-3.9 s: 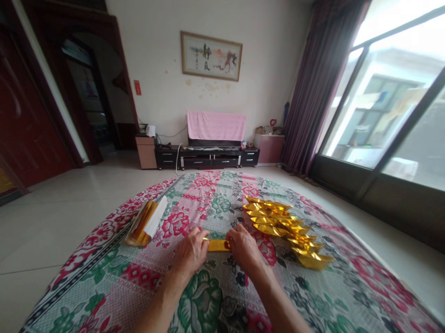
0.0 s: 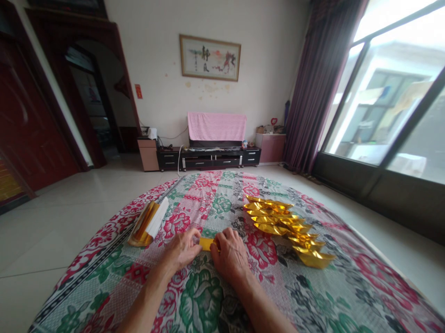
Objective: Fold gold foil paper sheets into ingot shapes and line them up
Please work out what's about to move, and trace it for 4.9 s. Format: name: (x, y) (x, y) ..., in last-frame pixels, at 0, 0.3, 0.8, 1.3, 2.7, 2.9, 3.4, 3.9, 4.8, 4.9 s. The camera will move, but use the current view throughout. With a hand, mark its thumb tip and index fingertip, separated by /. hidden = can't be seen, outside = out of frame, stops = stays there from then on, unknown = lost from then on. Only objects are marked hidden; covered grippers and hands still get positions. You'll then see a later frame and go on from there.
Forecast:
left hand: (198, 246)/(199, 240) (199, 247)/(201, 244) (199, 246)/(199, 242) (198, 246)/(198, 242) (202, 240)/(203, 247) stops

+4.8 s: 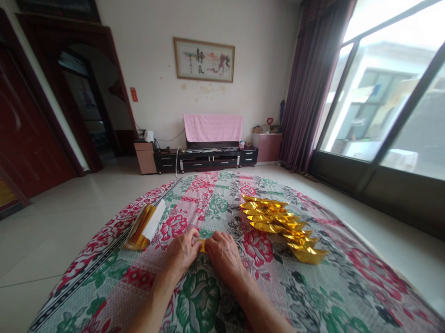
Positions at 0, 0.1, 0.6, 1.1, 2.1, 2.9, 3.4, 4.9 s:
gold foil paper sheet: (203, 246) (203, 246) (202, 245) (203, 246) (215, 248) (215, 249) (216, 244) (218, 240)
left hand: (199, 242)/(199, 239) (199, 242)/(199, 242) (202, 245)/(199, 244) (193, 247)/(201, 245) (200, 247)/(200, 243) (200, 246)/(204, 235) (202, 239)/(207, 240) (205, 239)/(210, 240)
right hand: (207, 245)/(209, 250) (207, 245)/(209, 250) (210, 244)/(208, 248) (210, 243)/(208, 248) (238, 249)/(228, 245) (232, 249)/(230, 247) (232, 242)/(230, 244) (231, 243)/(228, 245)

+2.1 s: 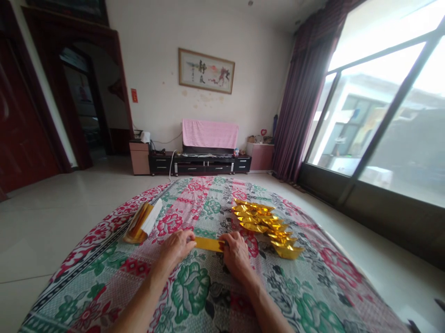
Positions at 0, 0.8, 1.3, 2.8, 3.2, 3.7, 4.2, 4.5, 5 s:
gold foil paper sheet: (208, 244) (208, 244) (209, 239) (211, 236) (212, 234) (207, 241) (205, 260) (209, 274) (204, 250)
left hand: (194, 243)/(194, 240) (194, 241)/(198, 232) (196, 234)/(201, 236) (199, 235)/(204, 236) (198, 242)/(203, 241) (194, 244)/(201, 244) (193, 243)/(201, 247) (202, 250)/(211, 257) (201, 233)/(206, 230)
right hand: (228, 245)/(220, 242) (223, 245)/(221, 243) (224, 238)/(221, 240) (223, 239)/(220, 241) (224, 239)/(221, 240) (215, 255)/(212, 255) (220, 240)/(218, 235) (215, 241)/(214, 228) (219, 240)/(219, 228)

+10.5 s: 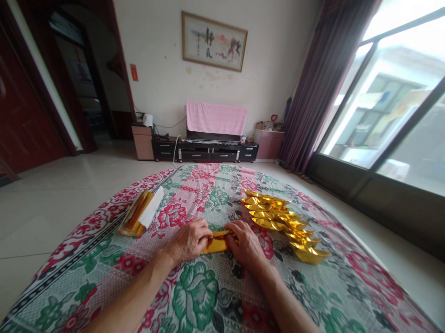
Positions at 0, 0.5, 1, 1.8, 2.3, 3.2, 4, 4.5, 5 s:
gold foil paper sheet: (217, 242) (219, 242) (220, 243) (222, 243) (223, 244) (225, 244) (225, 243) (226, 241) (226, 240)
left hand: (207, 237)/(213, 239) (214, 234)/(217, 234) (214, 231)/(215, 236) (214, 233)/(217, 236) (213, 238)/(216, 241) stops
right hand: (230, 235)/(224, 231) (232, 232)/(226, 234) (230, 231)/(224, 232) (237, 234)/(229, 233) (239, 240)/(233, 239) (241, 240)/(232, 241) (240, 237)/(232, 232) (238, 233)/(233, 229) (238, 227)/(234, 225)

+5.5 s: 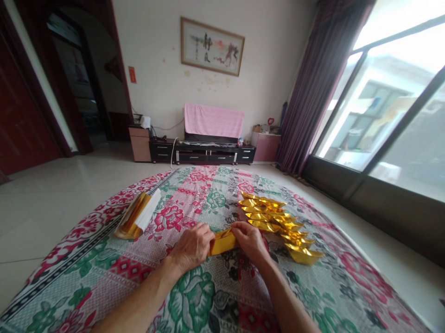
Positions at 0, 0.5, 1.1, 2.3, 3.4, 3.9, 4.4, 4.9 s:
gold foil paper sheet: (222, 241) (221, 242) (219, 244) (213, 245) (212, 244) (211, 246) (215, 244) (218, 242)
left hand: (209, 241)/(212, 243) (208, 242)/(211, 245) (208, 243)/(210, 247) (198, 243)/(204, 249) (201, 238)/(203, 242) (208, 232)/(202, 239) stops
right hand: (234, 228)/(230, 227) (235, 231)/(231, 233) (232, 231)/(230, 235) (226, 231)/(229, 237) (225, 232)/(222, 232) (217, 232)/(222, 231) (225, 230)/(225, 233) (236, 227)/(233, 230)

